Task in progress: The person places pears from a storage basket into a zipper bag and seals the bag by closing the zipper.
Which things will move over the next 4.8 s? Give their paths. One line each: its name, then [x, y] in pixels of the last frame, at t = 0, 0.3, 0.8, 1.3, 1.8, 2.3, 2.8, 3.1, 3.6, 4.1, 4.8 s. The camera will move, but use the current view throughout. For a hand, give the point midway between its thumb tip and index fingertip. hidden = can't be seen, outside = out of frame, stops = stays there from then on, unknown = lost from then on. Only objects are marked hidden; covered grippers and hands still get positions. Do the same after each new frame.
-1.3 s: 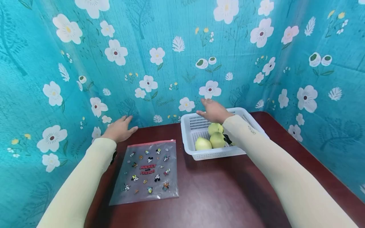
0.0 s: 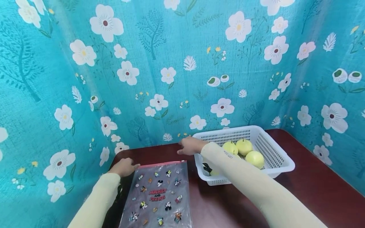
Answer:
clear cartoon-print zipper bag: [158, 194] [158, 194] [158, 194] [157, 195] [157, 195] [157, 197] [157, 198] [151, 197] [141, 190] [144, 175] [152, 160]
left hand: [139, 166] [139, 168] [139, 170] [142, 173] [141, 168] [134, 172] [132, 167] [127, 166] [116, 157] [113, 148] [114, 146]
right hand: [181, 149] [174, 152] [163, 164] [175, 168] [178, 165] [185, 162] [184, 161] [178, 159] [171, 153] [170, 141] [179, 127]

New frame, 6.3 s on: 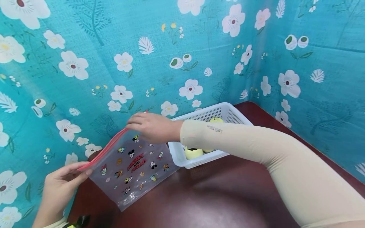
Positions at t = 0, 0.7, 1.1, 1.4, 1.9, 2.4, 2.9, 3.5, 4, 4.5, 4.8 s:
clear cartoon-print zipper bag: [132, 162] [133, 165] [134, 173] [135, 178] [129, 182] [127, 181] [105, 157] [134, 162] [134, 163] [136, 160] [131, 162]
left hand: [92, 165] [92, 171] [94, 171] [93, 169] [106, 146] [115, 150] [105, 133] [114, 135] [123, 139] [117, 141] [112, 143]
right hand: [135, 133] [132, 141] [136, 143] [134, 143] [128, 142] [126, 145] [131, 159] [164, 181] [164, 171] [170, 167] [162, 154]

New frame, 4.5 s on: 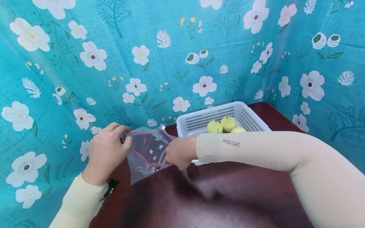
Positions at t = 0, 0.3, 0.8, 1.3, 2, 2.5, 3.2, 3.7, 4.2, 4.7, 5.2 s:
clear cartoon-print zipper bag: [148, 153] [144, 154] [157, 162] [157, 160] [156, 155] [159, 154] [159, 156] [159, 156] [157, 157] stops
left hand: [131, 133] [126, 134] [135, 150] [134, 139] [137, 132] [142, 134] [141, 136] [146, 137] stops
right hand: [182, 163] [175, 150] [179, 134] [178, 133] [180, 127] [184, 128] [189, 133] [198, 143] [200, 145] [204, 150] [207, 152]

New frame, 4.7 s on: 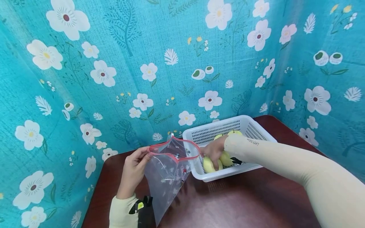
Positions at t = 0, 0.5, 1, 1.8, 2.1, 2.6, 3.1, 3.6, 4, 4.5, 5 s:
clear cartoon-print zipper bag: [165, 174] [165, 175] [164, 174] [167, 171] [170, 169] [171, 166] [170, 169] [173, 171] [174, 172] [178, 172] [178, 171]
yellow-green pear: [212, 165] [212, 162] [210, 157] [201, 141] [196, 130] [188, 126] [172, 132] [168, 142] [169, 148] [176, 155] [178, 165]
left hand: [156, 152] [157, 151] [156, 150] [157, 149] [154, 145] [152, 148] [152, 149] [154, 150] [158, 152] [164, 154] [165, 154]
right hand: [211, 164] [215, 166] [212, 159] [204, 142] [199, 131] [190, 127] [175, 132] [172, 143] [173, 148] [179, 155] [188, 159]

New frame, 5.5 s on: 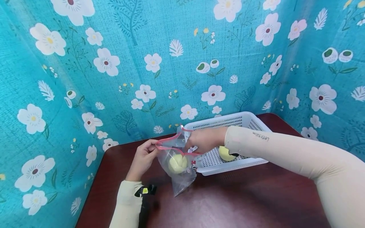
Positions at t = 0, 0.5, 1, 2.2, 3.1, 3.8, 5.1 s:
yellow-green pear: [177, 163] [175, 165] [172, 170] [171, 169] stops
yellow-green pear: [227, 153] [227, 153] [227, 153] [227, 152] [226, 152] [227, 151] [208, 124]
right hand: [192, 155] [197, 134] [214, 137] [229, 153] [227, 153] [229, 152] [213, 125]

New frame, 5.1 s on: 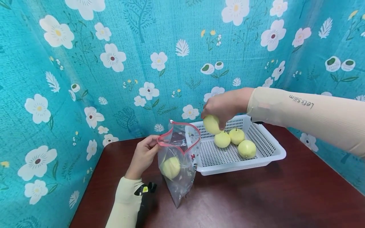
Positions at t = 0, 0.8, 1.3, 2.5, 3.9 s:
yellow-green pear: [213, 124] [193, 121] [189, 129] [186, 138] [185, 151]
right hand: [216, 126] [197, 124] [192, 131] [187, 138] [185, 151]

